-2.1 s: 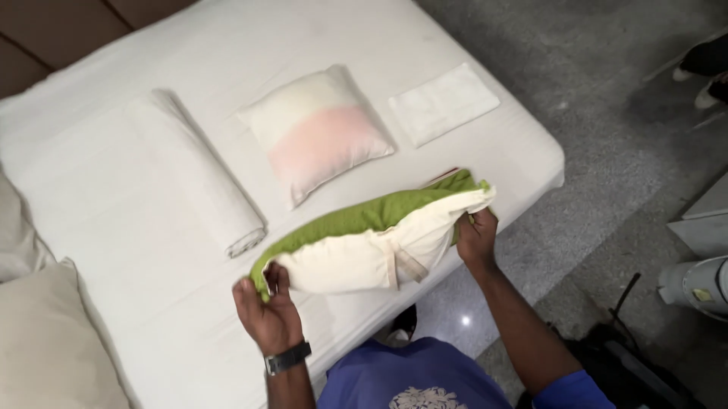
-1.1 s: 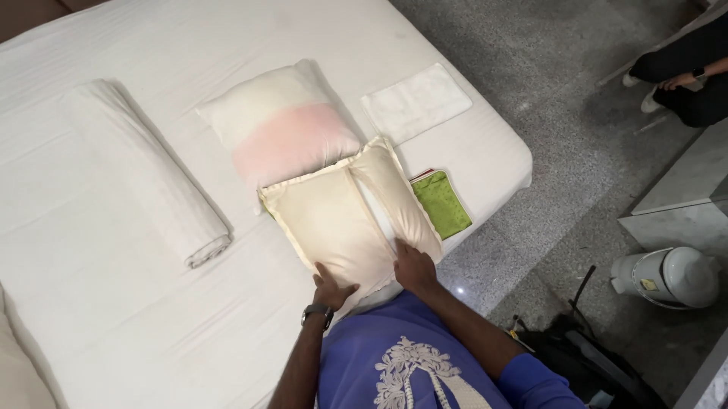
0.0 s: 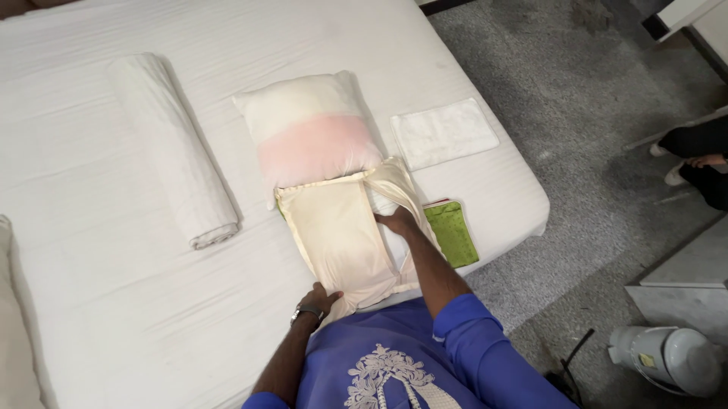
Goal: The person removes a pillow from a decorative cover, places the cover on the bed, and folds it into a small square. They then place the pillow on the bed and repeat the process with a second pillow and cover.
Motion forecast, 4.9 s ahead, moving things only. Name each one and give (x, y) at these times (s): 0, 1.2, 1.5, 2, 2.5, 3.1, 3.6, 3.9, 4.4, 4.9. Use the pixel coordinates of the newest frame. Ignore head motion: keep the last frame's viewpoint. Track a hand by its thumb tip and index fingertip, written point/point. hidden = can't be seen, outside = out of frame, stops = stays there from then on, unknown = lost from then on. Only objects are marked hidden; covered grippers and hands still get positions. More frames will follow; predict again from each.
green, red and cream cushion cover: (347, 239) (299, 283) (306, 293) (304, 298) (308, 304) (307, 290) (303, 297) (302, 302) (310, 238) (310, 234)
white and pink pillow insert: (387, 227) (354, 270) (348, 272) (336, 275) (326, 272) (336, 267) (332, 267) (328, 272) (317, 279) (316, 271)
left hand: (344, 291)/(320, 293) (353, 233)/(348, 211) (331, 222)/(327, 222) (307, 224)/(309, 229) (306, 216)/(310, 218) (309, 231)/(306, 247) (292, 236)/(288, 254) (278, 236)/(272, 254) (254, 239)/(249, 261) (260, 235)/(257, 256)
right hand: (372, 216)/(395, 204) (339, 252)/(347, 254) (330, 255)/(344, 256) (331, 280)/(334, 266) (323, 274)/(320, 254) (333, 259)/(349, 244) (347, 242)/(366, 251) (366, 230)/(362, 257) (358, 256)/(358, 268) (360, 290)/(369, 264)

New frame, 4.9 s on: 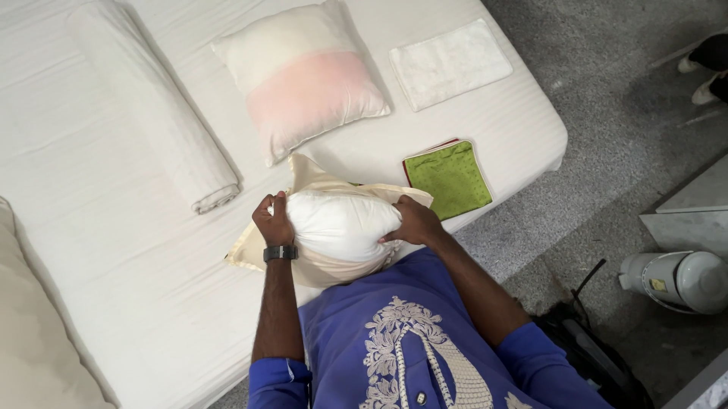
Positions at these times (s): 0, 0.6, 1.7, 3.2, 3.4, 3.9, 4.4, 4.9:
green, red and cream cushion cover: (330, 187) (328, 153) (321, 164) (308, 166) (306, 167) (337, 167) (344, 174) (349, 179)
white and pink pillow insert: (339, 225) (329, 201) (322, 220) (308, 218) (304, 219) (322, 230) (312, 238) (330, 236)
left hand: (279, 191)/(278, 213) (249, 190)/(253, 215) (338, 183)/(351, 165) (356, 196)/(341, 175) (342, 191)/(334, 181) (340, 207)/(330, 202) (382, 210)/(369, 200) (360, 201)/(349, 229)
right hand: (384, 242)/(391, 216) (386, 183)/(392, 172) (385, 193)/(369, 186) (377, 204)/(383, 168) (377, 204)/(381, 182) (381, 208)/(385, 175) (382, 191)/(380, 186) (399, 182)/(406, 178)

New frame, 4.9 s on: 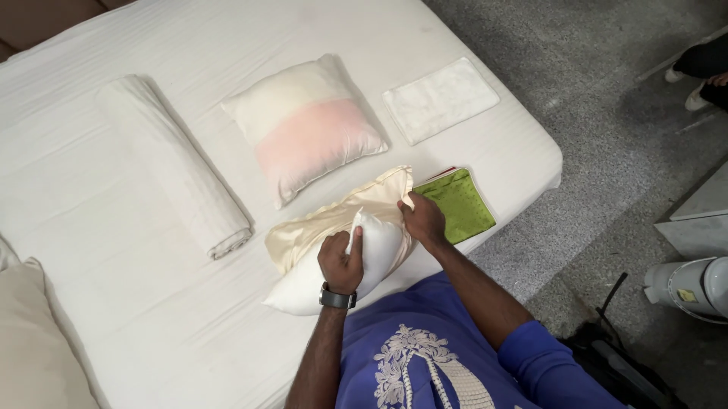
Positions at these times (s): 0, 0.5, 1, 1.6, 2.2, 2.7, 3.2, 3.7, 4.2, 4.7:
green, red and cream cushion cover: (353, 204) (359, 200) (349, 200) (351, 204) (378, 204) (380, 205) (382, 203) (374, 209) (368, 208) (376, 188)
white and pink pillow insert: (336, 264) (302, 241) (295, 211) (293, 214) (325, 243) (324, 241) (327, 231) (327, 253) (322, 250) (344, 262)
left hand: (360, 227)/(354, 254) (253, 226)/(269, 241) (318, 241)/(255, 209) (310, 234)/(276, 239) (323, 244)/(323, 263) (315, 243)/(307, 259) (323, 258)/(302, 236) (370, 312)/(388, 254) (362, 275)/(357, 247) (317, 234)/(313, 221)
right hand: (400, 202)/(408, 196) (402, 178)/(397, 180) (369, 238)/(368, 232) (353, 256)/(359, 214) (372, 241)/(367, 220) (390, 231)/(379, 216) (393, 231)/(383, 211) (389, 244)/(374, 234) (382, 240)/(377, 226) (362, 237)/(356, 208)

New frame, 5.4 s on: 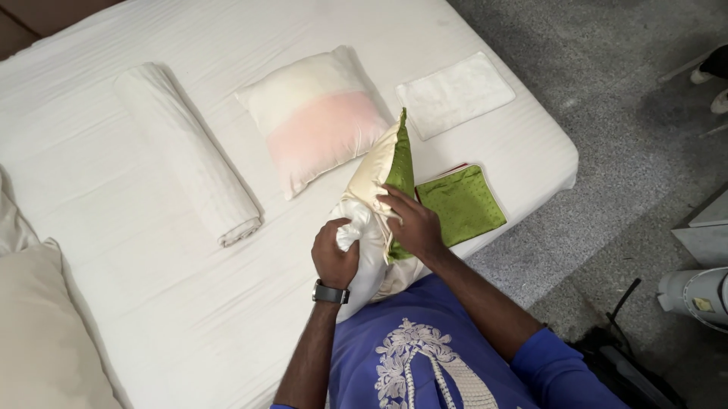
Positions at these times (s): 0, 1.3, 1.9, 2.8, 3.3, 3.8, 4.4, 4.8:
green, red and cream cushion cover: (387, 182) (389, 189) (376, 191) (372, 212) (367, 219) (408, 250) (380, 247) (383, 246)
white and pink pillow insert: (358, 252) (361, 253) (333, 267) (338, 275) (331, 281) (333, 268) (296, 231) (299, 236)
left hand: (355, 234)/(351, 225) (340, 253)/(323, 243) (363, 240)/(327, 218) (383, 254)/(358, 232) (376, 259)/(361, 232) (360, 262)/(344, 239) (334, 285)/(299, 246) (330, 295)/(326, 252)
right hand: (397, 216)/(379, 198) (410, 198)/(404, 181) (351, 233)/(345, 207) (360, 220)/(347, 201) (361, 205)/(359, 199) (406, 222)/(400, 205) (389, 253)/(384, 225) (382, 271)/(390, 239)

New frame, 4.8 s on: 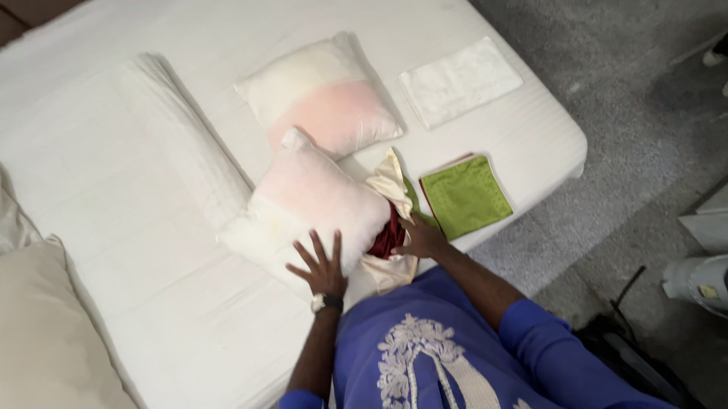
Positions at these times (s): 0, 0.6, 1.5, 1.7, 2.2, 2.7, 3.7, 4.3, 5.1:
green, red and cream cushion cover: (392, 227) (392, 222) (426, 224) (411, 230) (428, 218) (436, 236) (458, 195) (502, 137) (428, 245)
white and pink pillow insert: (309, 216) (290, 205) (307, 223) stops
left hand: (340, 277)/(336, 234) (284, 247)/(261, 234) (422, 242)/(404, 201) (407, 229)/(408, 206) (435, 249)/(426, 243) (399, 264)/(398, 260) (407, 233)/(365, 200) (376, 197)/(370, 181) (366, 231)/(361, 239)
right hand: (393, 252)/(399, 220) (420, 233)/(418, 206) (440, 259)/(414, 192) (439, 218)/(432, 184) (449, 204)/(449, 171) (544, 152)/(546, 134) (530, 161)/(529, 154) (659, 138)/(658, 116) (487, 217)/(487, 212)

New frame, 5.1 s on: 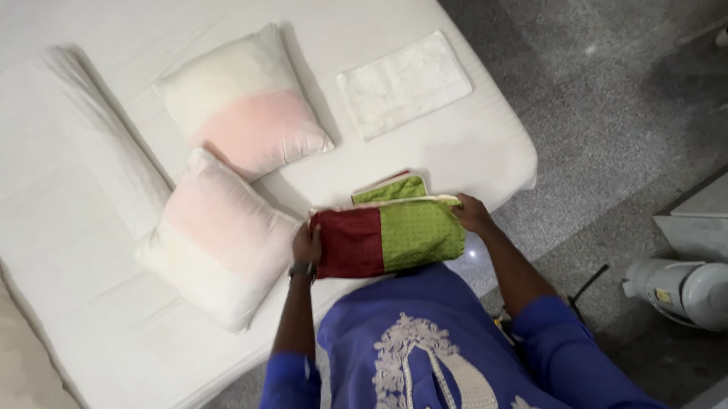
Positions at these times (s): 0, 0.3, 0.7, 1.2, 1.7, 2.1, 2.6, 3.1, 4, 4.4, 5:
green, red and cream cushion cover: (384, 237) (384, 232) (396, 224) (413, 228) (407, 169) (385, 162) (387, 216) (370, 200) (373, 229) (384, 221) (402, 228)
left hand: (317, 223)/(316, 228) (326, 216)/(307, 223) (349, 203)/(347, 213) (383, 205)/(369, 172) (359, 171)/(343, 166) (378, 246)/(363, 241) (355, 253)/(359, 255) (355, 231)/(351, 237) (351, 244)/(326, 238) (358, 212)/(360, 215) (379, 215)/(369, 217)
right hand: (450, 210)/(452, 203) (451, 209)/(443, 191) (440, 211)/(438, 181) (392, 210)/(400, 194) (447, 138)/(451, 116) (444, 206)/(446, 191) (428, 243)/(420, 227) (400, 223)/(408, 221) (396, 225)/(414, 201) (400, 202)/(396, 207) (415, 201)/(428, 190)

